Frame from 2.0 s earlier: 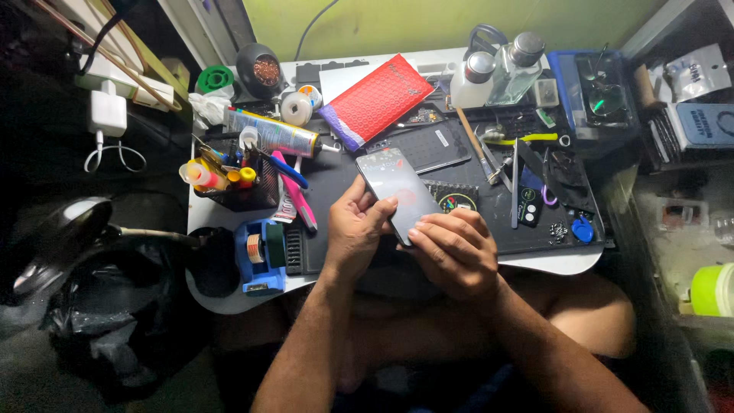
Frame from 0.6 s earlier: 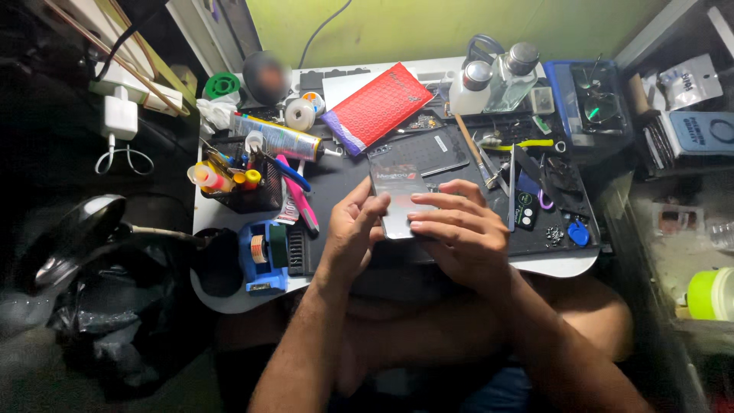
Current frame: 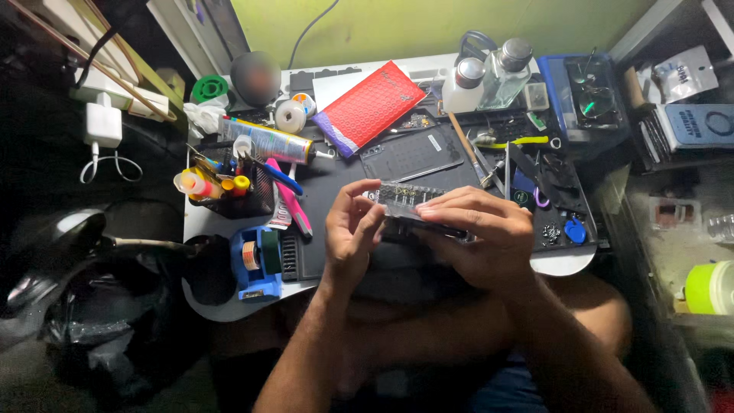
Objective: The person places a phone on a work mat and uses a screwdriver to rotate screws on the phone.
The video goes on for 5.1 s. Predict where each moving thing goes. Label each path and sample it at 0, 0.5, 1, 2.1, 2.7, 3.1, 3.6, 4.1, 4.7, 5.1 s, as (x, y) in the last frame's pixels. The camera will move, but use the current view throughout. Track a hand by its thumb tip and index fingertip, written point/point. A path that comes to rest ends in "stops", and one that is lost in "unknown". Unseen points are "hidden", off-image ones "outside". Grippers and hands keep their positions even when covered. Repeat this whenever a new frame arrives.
smartphone with open back: (417, 210) (416, 223) (423, 217) (421, 212) (419, 215) (428, 215) (406, 213) (402, 212) (393, 204) (403, 208)
left hand: (380, 204)/(375, 183) (390, 224)/(387, 198) (407, 226)/(408, 211) (411, 222)/(413, 211) (415, 227)/(411, 218) (352, 201)/(375, 212) (370, 223)/(362, 160) (373, 225)/(356, 161) (393, 242)/(331, 154) (442, 245)/(359, 171)
right hand: (411, 227)/(416, 217) (405, 235)/(414, 221) (412, 236)/(431, 219) (420, 225)/(433, 210) (413, 229)/(422, 212) (448, 237)/(449, 243) (438, 247)/(453, 239) (432, 246)/(444, 239) (424, 235)/(429, 231) (384, 259)/(394, 223)

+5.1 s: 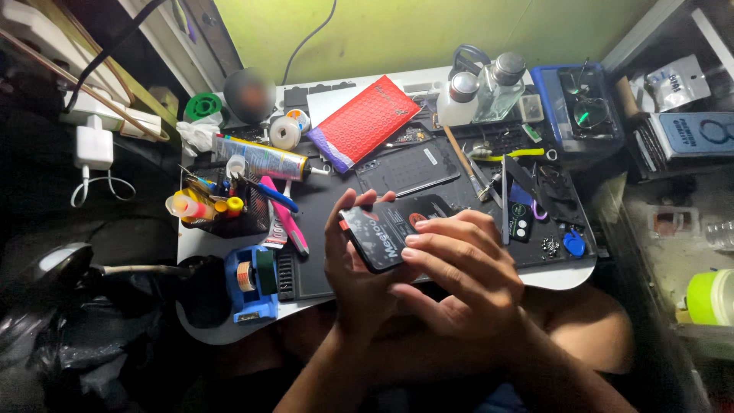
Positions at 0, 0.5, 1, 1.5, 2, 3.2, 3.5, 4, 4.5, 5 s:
smartphone with open back: (399, 231) (396, 235) (385, 236) (379, 234) (378, 232) (399, 226) (404, 224) (411, 227) (413, 227) (407, 229)
left hand: (440, 266)/(354, 191) (405, 231)/(352, 210) (416, 297)/(348, 222) (437, 258)/(351, 229) (409, 243)/(389, 234) (367, 230)/(350, 232) (374, 243)/(354, 240) (406, 262)/(361, 204) (403, 268)/(371, 195) (395, 270)/(364, 215)
right hand: (380, 287)/(390, 249) (398, 267)/(389, 262) (384, 278)/(391, 264) (390, 275)/(394, 262) (396, 266)/(395, 256) (409, 271)/(406, 197) (430, 264)/(421, 198) (513, 181)/(505, 171) (506, 190)/(518, 169) (472, 216)/(463, 199)

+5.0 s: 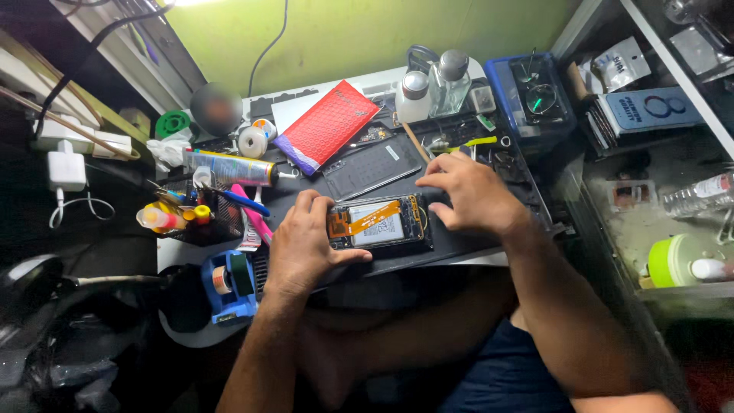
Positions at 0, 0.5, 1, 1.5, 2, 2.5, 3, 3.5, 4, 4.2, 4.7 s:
smartphone with open back: (375, 221) (362, 223) (356, 222) (358, 222) (361, 222) (360, 221) (361, 221) (360, 222) (354, 224) stops
precision screwdriver: hidden hidden hidden hidden hidden hidden (467, 142) (480, 119) (487, 156) (469, 168) (452, 171)
left hand: (366, 261)/(333, 212) (359, 265)/(326, 209) (350, 266)/(319, 214) (351, 266)/(321, 212) (355, 264)/(327, 210) (356, 267)/(329, 213) (359, 266)/(329, 214) (360, 266)/(329, 216) (419, 237)/(403, 207) (434, 234)/(424, 202) (432, 245)/(422, 226)
right hand: (435, 204)/(426, 189) (420, 198)/(409, 192) (412, 212)/(410, 199) (456, 167)/(449, 167) (457, 172)/(449, 168) (451, 167)/(452, 171) (450, 147)/(446, 144) (488, 108)/(487, 99) (456, 167)/(472, 153) (461, 153)/(464, 155) (436, 165)/(445, 168)

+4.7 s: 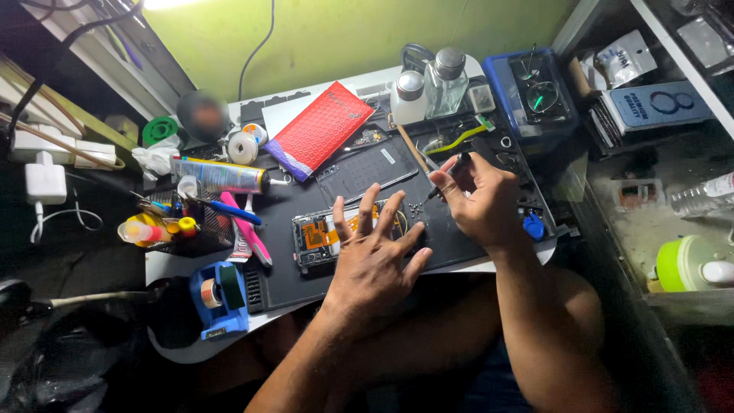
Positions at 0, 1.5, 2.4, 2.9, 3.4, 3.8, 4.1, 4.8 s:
precision screwdriver: (448, 176) (447, 185) (395, 166) (388, 172) (388, 180) (385, 179) stops
left hand: (429, 253)/(419, 232) (414, 225)/(411, 227) (410, 242)/(395, 239) (374, 264)/(342, 211) (372, 266)/(346, 213) (370, 266)/(347, 214) stops
right hand: (431, 170)/(442, 173) (431, 172)/(444, 176) (377, 163)/(390, 161) (368, 176)/(380, 171) (386, 193)/(367, 166) (371, 183)/(380, 174) (375, 189)/(368, 169) (373, 187)/(374, 164)

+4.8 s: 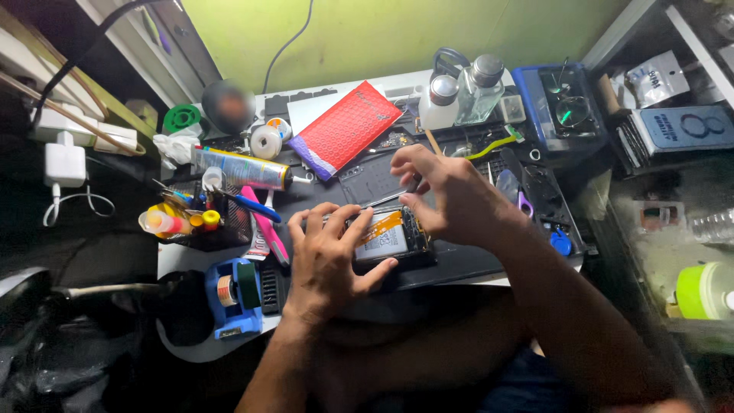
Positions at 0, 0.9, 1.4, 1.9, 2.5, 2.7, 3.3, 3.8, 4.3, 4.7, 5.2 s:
precision screwdriver: (412, 184) (450, 161) (476, 184) (481, 194) (484, 190) (462, 199) (449, 210) stops
left hand: (394, 270)/(377, 219) (414, 264)/(399, 222) (417, 259)/(402, 225) (415, 262)/(401, 231) (415, 260)/(401, 230) (415, 253)/(404, 225) (407, 244)/(404, 238) (408, 245)/(404, 241) (405, 241)/(402, 235) stops
right hand: (403, 191)/(406, 168) (423, 188)/(415, 155) (460, 183)/(471, 157) (465, 198)/(472, 170) (465, 189)/(477, 162) (439, 196)/(454, 169) (429, 211)/(442, 180) (433, 210)/(447, 178) stops

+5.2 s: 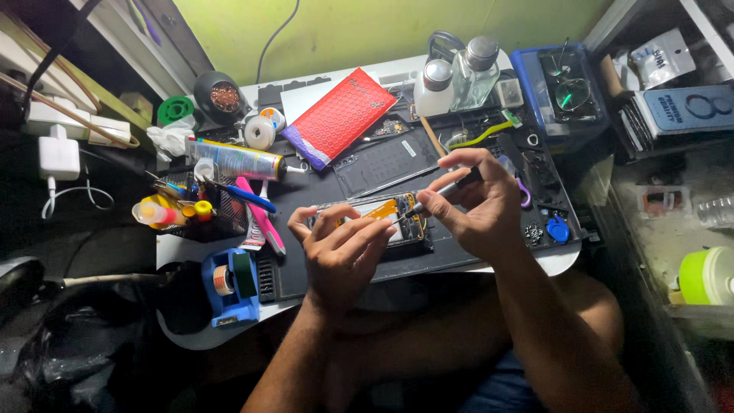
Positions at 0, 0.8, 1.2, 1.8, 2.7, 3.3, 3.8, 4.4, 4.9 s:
precision screwdriver: (439, 195) (438, 196) (449, 201) (434, 215) (415, 219) (425, 215) (422, 213) (414, 213) (409, 214)
left hand: (394, 227)/(394, 221) (393, 227)/(393, 220) (387, 222)/(387, 217) (379, 223)/(375, 221) (380, 228)/(376, 226) (375, 225)/(376, 222) (381, 225)/(376, 229) stops
right hand: (422, 194)/(439, 160) (419, 195)/(438, 162) (426, 198)/(444, 165) (411, 223)/(406, 196) (409, 230)/(400, 200) (413, 229)/(404, 206) (415, 224)/(409, 206) (399, 219)/(402, 192) (392, 214)/(399, 191)

